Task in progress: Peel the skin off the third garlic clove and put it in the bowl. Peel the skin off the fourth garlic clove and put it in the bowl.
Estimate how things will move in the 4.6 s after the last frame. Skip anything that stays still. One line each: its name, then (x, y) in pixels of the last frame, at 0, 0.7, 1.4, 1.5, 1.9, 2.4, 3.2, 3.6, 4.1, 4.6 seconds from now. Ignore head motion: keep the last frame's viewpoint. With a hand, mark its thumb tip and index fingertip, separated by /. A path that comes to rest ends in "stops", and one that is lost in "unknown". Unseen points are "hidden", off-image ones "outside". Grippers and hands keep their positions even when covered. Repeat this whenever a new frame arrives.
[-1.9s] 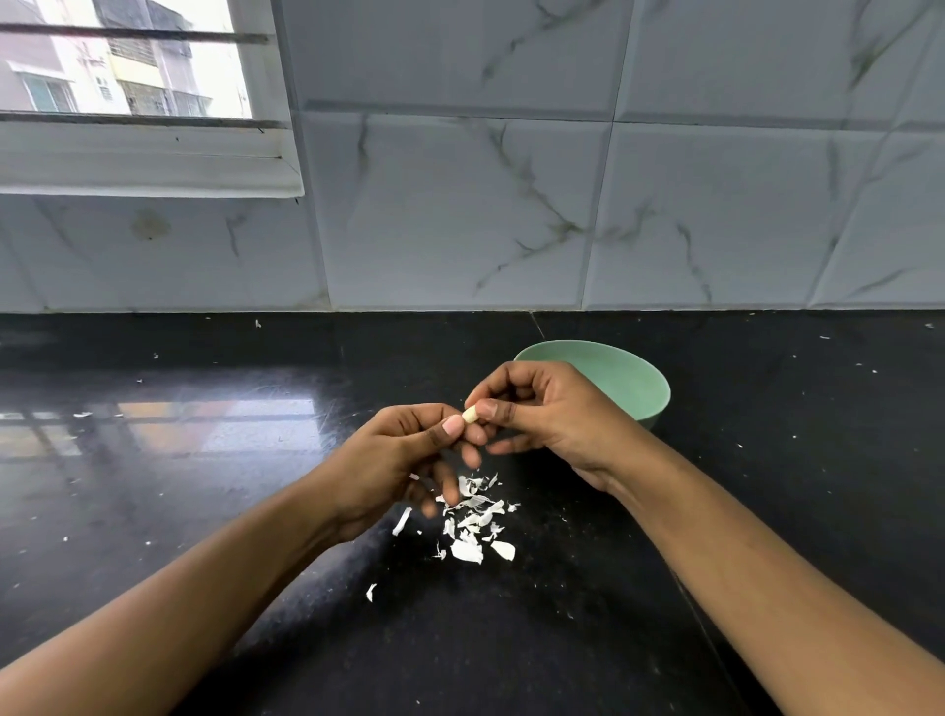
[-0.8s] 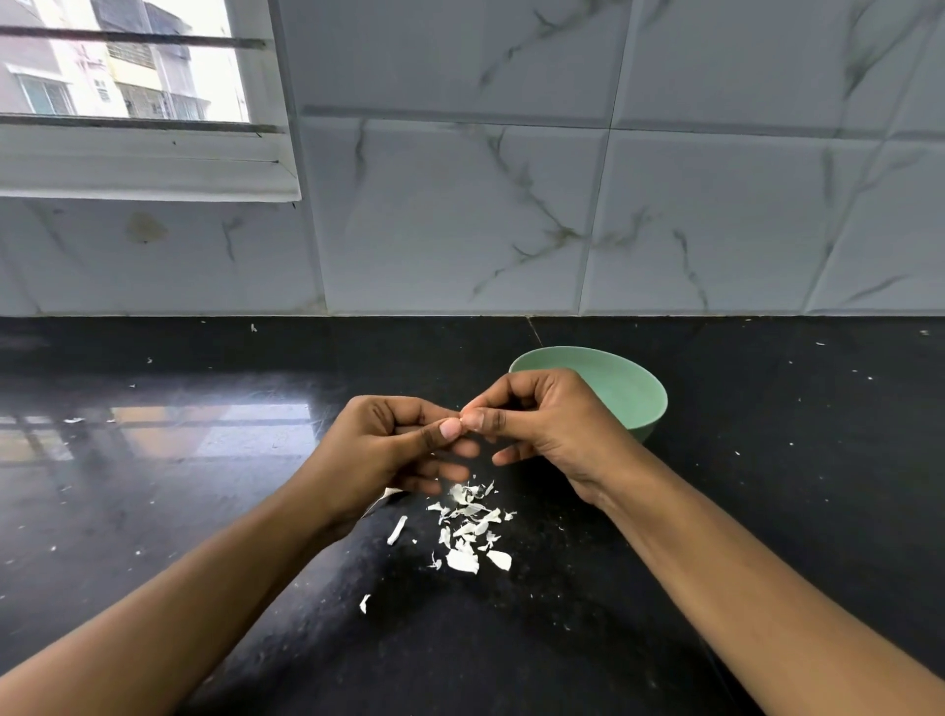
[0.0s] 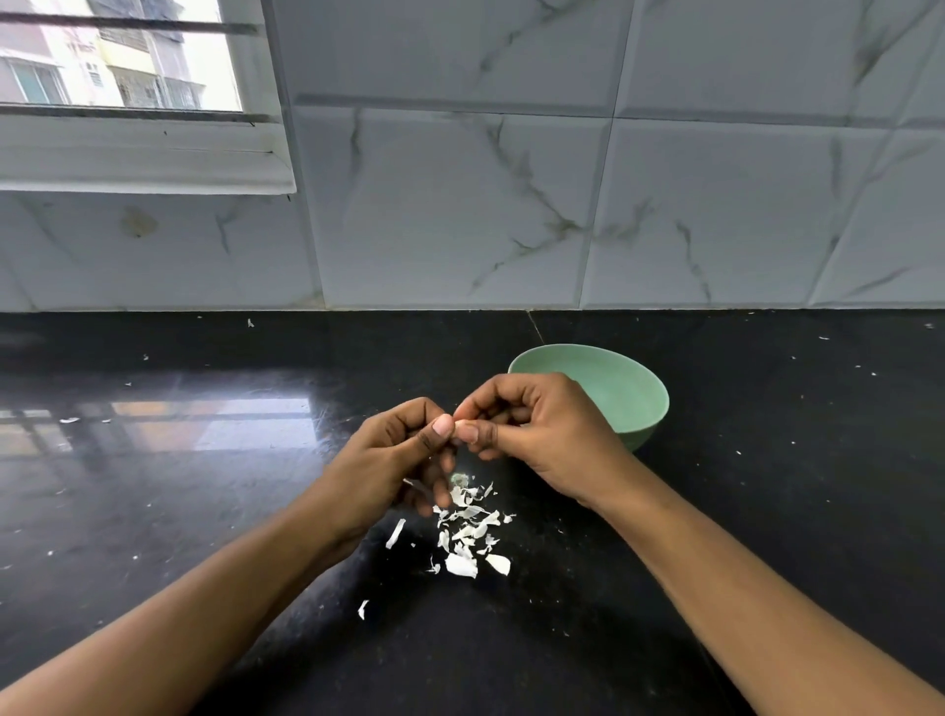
small peeled garlic clove: (453, 430) (459, 428) (469, 424) (476, 426) (591, 366) (611, 386) hidden hidden hidden hidden
green bowl: (592, 396) (592, 396) (592, 396) (592, 396) (592, 396) (608, 406) (602, 408) (613, 405) stops
garlic clove with thin stem: hidden hidden hidden hidden hidden (421, 457) (421, 457) (421, 457) (437, 450) (444, 416)
left hand: (456, 422)/(449, 450) (454, 414)/(434, 465) (457, 436)/(474, 446) (465, 446)/(473, 448) (509, 407)/(508, 364) (527, 405)/(552, 362) (534, 348)/(521, 350) (395, 440)/(402, 427) (416, 447)/(432, 433) (441, 426)/(451, 420)
right hand: (452, 429)/(455, 421) (465, 428)/(461, 424) (472, 421)/(477, 425) (479, 420)/(484, 423) (589, 360)/(598, 359) (616, 387)/(616, 381) (562, 372)/(560, 372) (446, 445)/(415, 431) (452, 447)/(450, 448) (452, 434)/(454, 435)

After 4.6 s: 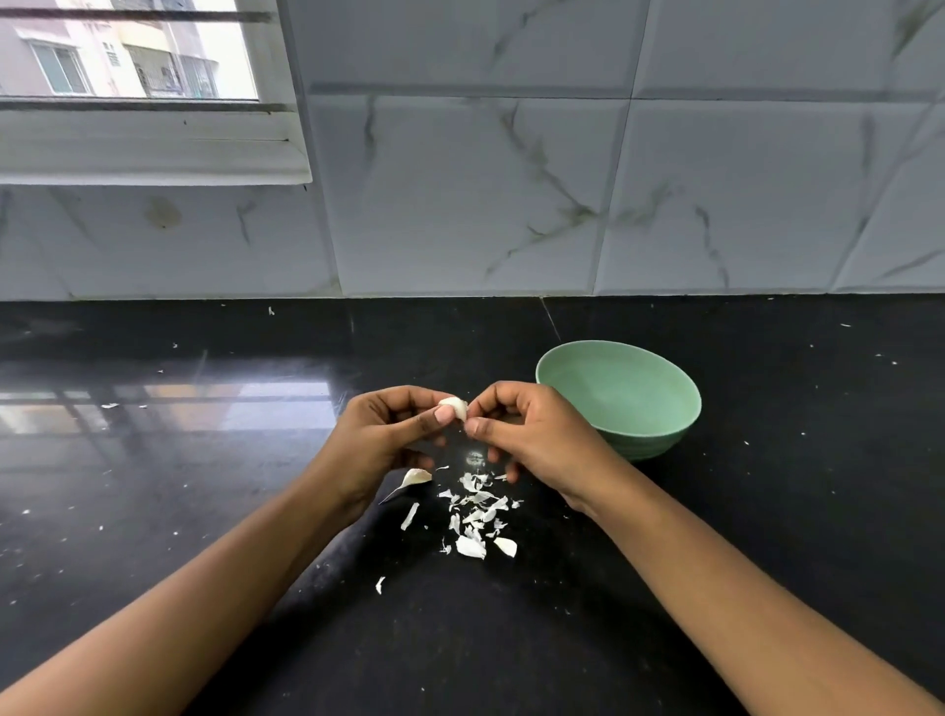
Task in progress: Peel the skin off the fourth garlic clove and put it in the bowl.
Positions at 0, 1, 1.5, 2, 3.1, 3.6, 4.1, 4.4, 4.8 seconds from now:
garlic clove with thin stem: (455, 407) (463, 417) (439, 406) (456, 412) (470, 433) (469, 424) (471, 421) (475, 431) (473, 421)
left hand: (452, 417)/(461, 411) (463, 430)/(467, 419) (443, 408)/(446, 407) (464, 430)/(464, 419) (474, 444)/(469, 434) (474, 439)/(468, 430) (467, 429)/(473, 407) (473, 437)/(481, 421) (471, 434)/(476, 422)
right hand: (463, 425)/(465, 426) (478, 416)/(476, 430) (494, 436)/(484, 442) (503, 426)/(491, 427) (471, 425)/(477, 434) (473, 418)/(487, 427) (473, 419)/(472, 417) (471, 426)/(480, 435) (460, 429)/(493, 431)

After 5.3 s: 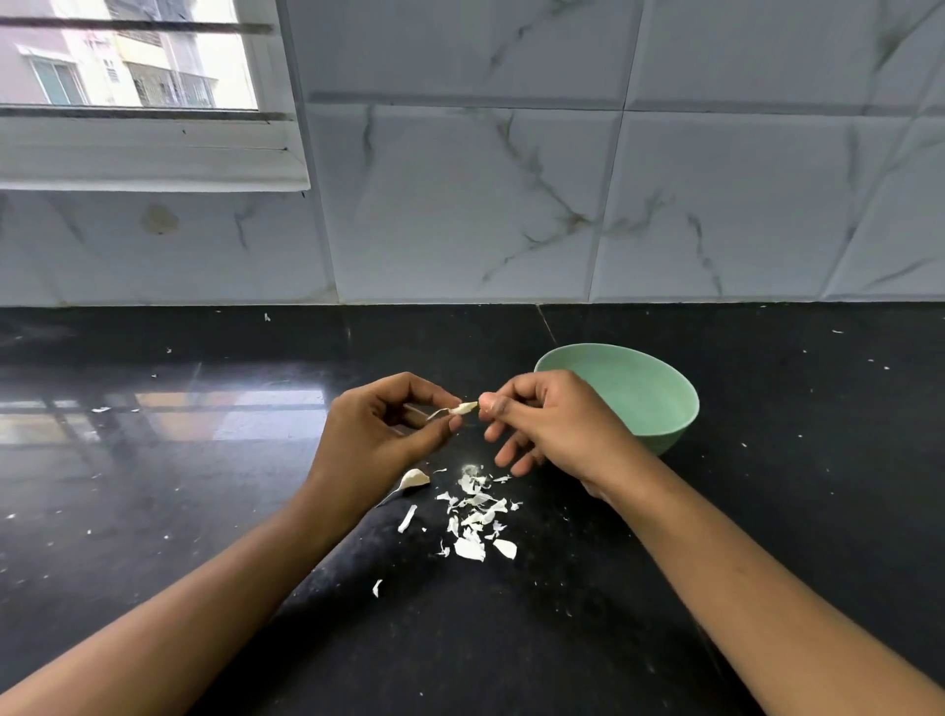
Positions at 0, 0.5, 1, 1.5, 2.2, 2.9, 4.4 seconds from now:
left hand: (464, 425)/(455, 410) (448, 407)/(455, 380) (471, 430)/(469, 410) (478, 434)/(476, 416) (480, 433)/(476, 419) (475, 426)/(473, 410) (460, 417)/(469, 412)
right hand: (481, 400)/(482, 420) (474, 402)/(475, 407) (476, 407)/(470, 414) (478, 410)/(480, 421) (481, 406)/(478, 420) (482, 402)/(476, 414) (480, 445)/(492, 455)

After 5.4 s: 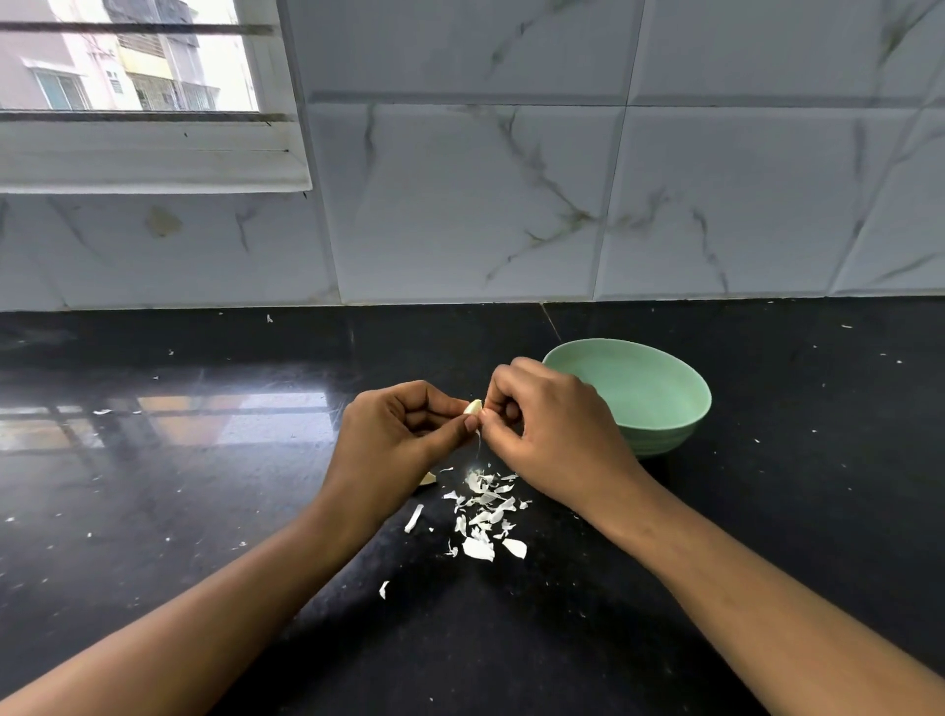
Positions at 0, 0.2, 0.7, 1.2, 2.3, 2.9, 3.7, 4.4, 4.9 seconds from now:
left hand: (479, 425)/(473, 419) (479, 428)/(472, 422) (469, 414)/(484, 411) (476, 418)/(477, 411) (473, 421)/(479, 412) (459, 413)/(463, 411) (458, 413)/(460, 412) (470, 420)/(466, 416) (476, 428)/(477, 423)
right hand: (476, 412)/(492, 418) (478, 397)/(487, 409) (483, 405)/(477, 400) (480, 406)/(488, 420) (485, 392)/(488, 403) (507, 418)/(495, 419) (494, 401)/(486, 407) (485, 413)/(481, 422) (481, 425)/(491, 433)

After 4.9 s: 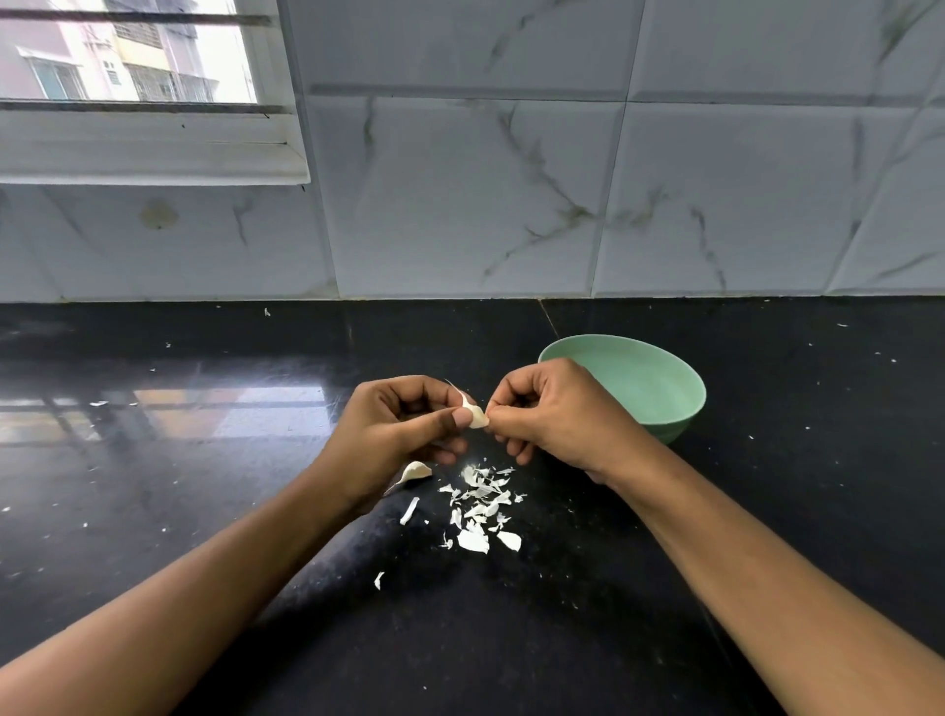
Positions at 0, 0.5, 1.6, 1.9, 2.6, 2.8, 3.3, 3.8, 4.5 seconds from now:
garlic clove with thin stem: (475, 416) (477, 415) (458, 403) (458, 406) (468, 407) (470, 409) (477, 426) stops
left hand: (472, 421)/(473, 416) (470, 417)/(480, 407) (452, 402)/(466, 389) (452, 401)/(463, 392) (459, 404)/(459, 408) (462, 408)/(464, 407) (472, 427)/(473, 421) (478, 433)/(483, 423) (472, 430)/(470, 412)
right hand: (477, 418)/(487, 427) (476, 415)/(490, 423) (483, 444)/(496, 433) (487, 424)/(490, 421) (477, 406)/(479, 409) (476, 411)/(478, 415) (480, 427)/(486, 436) (481, 408)/(498, 417) (475, 422)/(479, 417)

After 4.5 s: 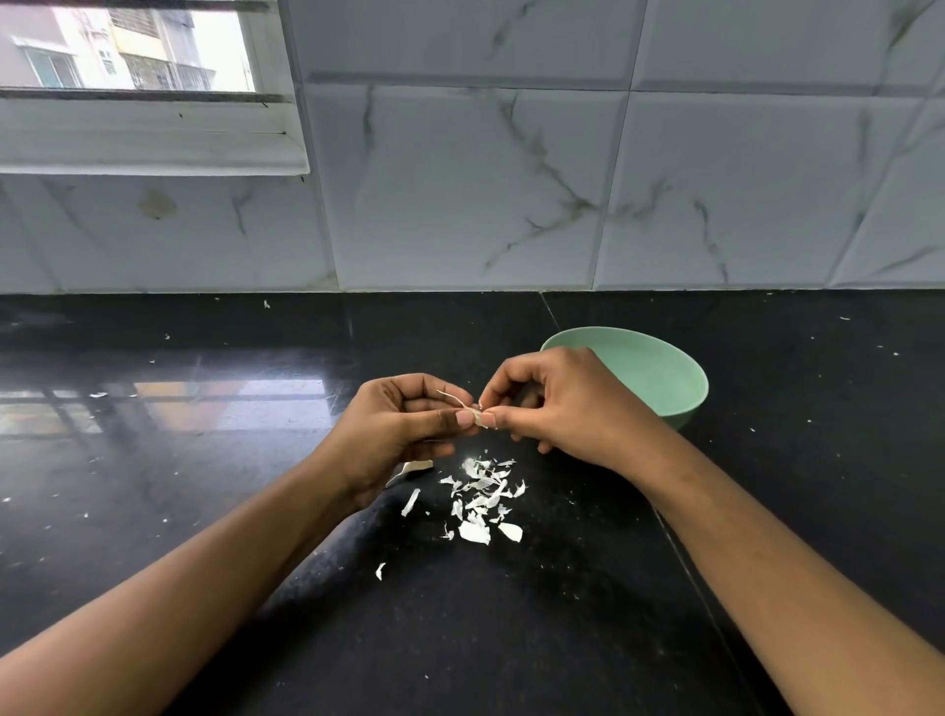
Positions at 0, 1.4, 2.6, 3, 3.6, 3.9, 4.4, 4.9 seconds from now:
garlic clove with thin stem: (481, 418) (473, 418) (472, 416) (469, 408) (472, 469) (472, 469) (433, 468) (427, 479)
left hand: (473, 421)/(471, 404) (467, 416)/(470, 403) (478, 422)/(470, 410) (471, 417)/(464, 402) (459, 411)/(473, 394) (439, 388)/(441, 368) (426, 402)/(433, 390) (427, 398)/(436, 384)
right hand: (476, 414)/(480, 409) (505, 385)/(482, 409) (463, 420)/(485, 425) (492, 425)/(481, 412) (477, 398)/(479, 405) (488, 437)/(469, 437) (431, 452)/(427, 436) (436, 452)/(439, 443)

